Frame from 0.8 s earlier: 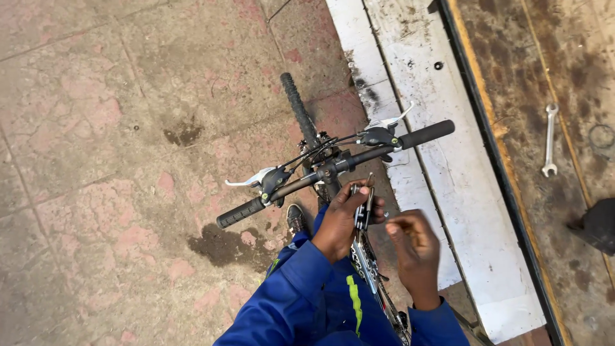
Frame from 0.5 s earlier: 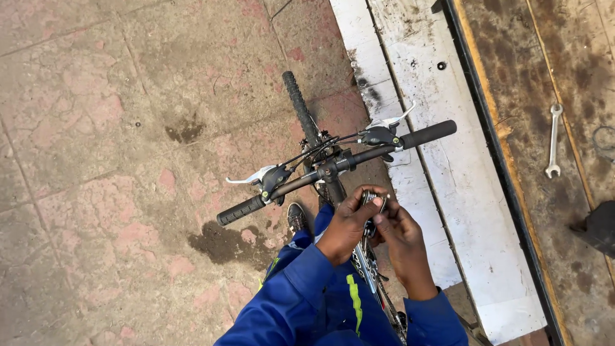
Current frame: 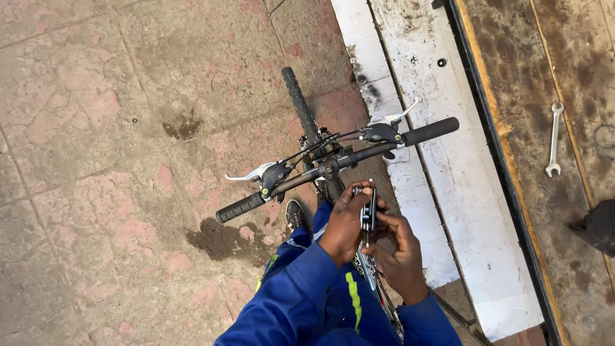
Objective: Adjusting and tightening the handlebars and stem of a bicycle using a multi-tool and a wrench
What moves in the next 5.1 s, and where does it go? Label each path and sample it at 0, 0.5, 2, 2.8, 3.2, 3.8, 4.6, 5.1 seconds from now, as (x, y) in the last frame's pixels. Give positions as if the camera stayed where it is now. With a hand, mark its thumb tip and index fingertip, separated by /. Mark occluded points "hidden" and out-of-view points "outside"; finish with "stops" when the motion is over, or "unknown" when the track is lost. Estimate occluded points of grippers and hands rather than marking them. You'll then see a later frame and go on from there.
folding bike multi-tool: (367, 211) (379, 219) (368, 228) (368, 214) (366, 214) (364, 214) (362, 217) (361, 219)
mountain bike with black handlebars: (333, 183) (333, 183) (333, 183) (342, 179) stops
left hand: (369, 189)/(372, 185) (381, 212)/(387, 208) (323, 203)/(319, 191) (333, 187)/(328, 165) (332, 179)/(332, 164) (324, 176)/(329, 165) stops
right hand: (362, 246)/(376, 216) (383, 227)/(395, 238) (361, 225)/(365, 210) (374, 224)/(373, 209) (367, 220)/(370, 208) (354, 215)/(366, 212) (348, 216)/(373, 206) (343, 211)/(360, 211)

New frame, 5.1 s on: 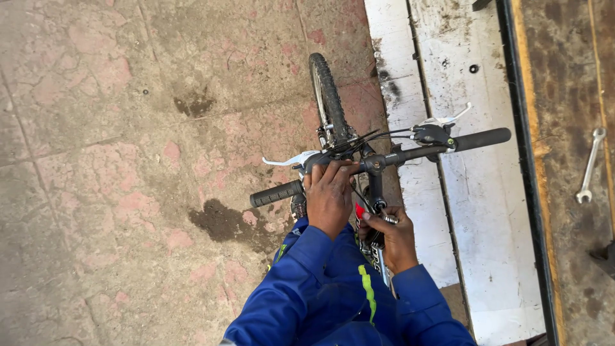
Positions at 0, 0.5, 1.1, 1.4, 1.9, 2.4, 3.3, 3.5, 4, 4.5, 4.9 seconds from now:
folding bike multi-tool: (382, 223) (367, 236) (375, 237) (491, 210) (608, 180) stops
mountain bike with black handlebars: (375, 181) (369, 183) (375, 180) (376, 181) (381, 175) (383, 172) (379, 152) (379, 149) (381, 145) stops
left hand: (349, 174)/(359, 166) (312, 190)/(299, 175) (317, 195)/(298, 174) (283, 190)/(280, 154) (284, 181)/(288, 157) (286, 182)/(295, 147) (283, 160)/(291, 129) (283, 159)/(290, 128) (282, 147)/(289, 121) (281, 144)/(291, 114) (283, 156)/(289, 119)
right hand: (363, 212)/(378, 214) (358, 211)/(364, 224) (372, 209)/(373, 221) (463, 198)/(483, 199) (476, 158)/(506, 112) (458, 141)/(455, 115) (454, 128)/(454, 100) (453, 124)/(453, 95) (452, 122)/(442, 76) (456, 118)/(442, 82) (456, 117)/(444, 82)

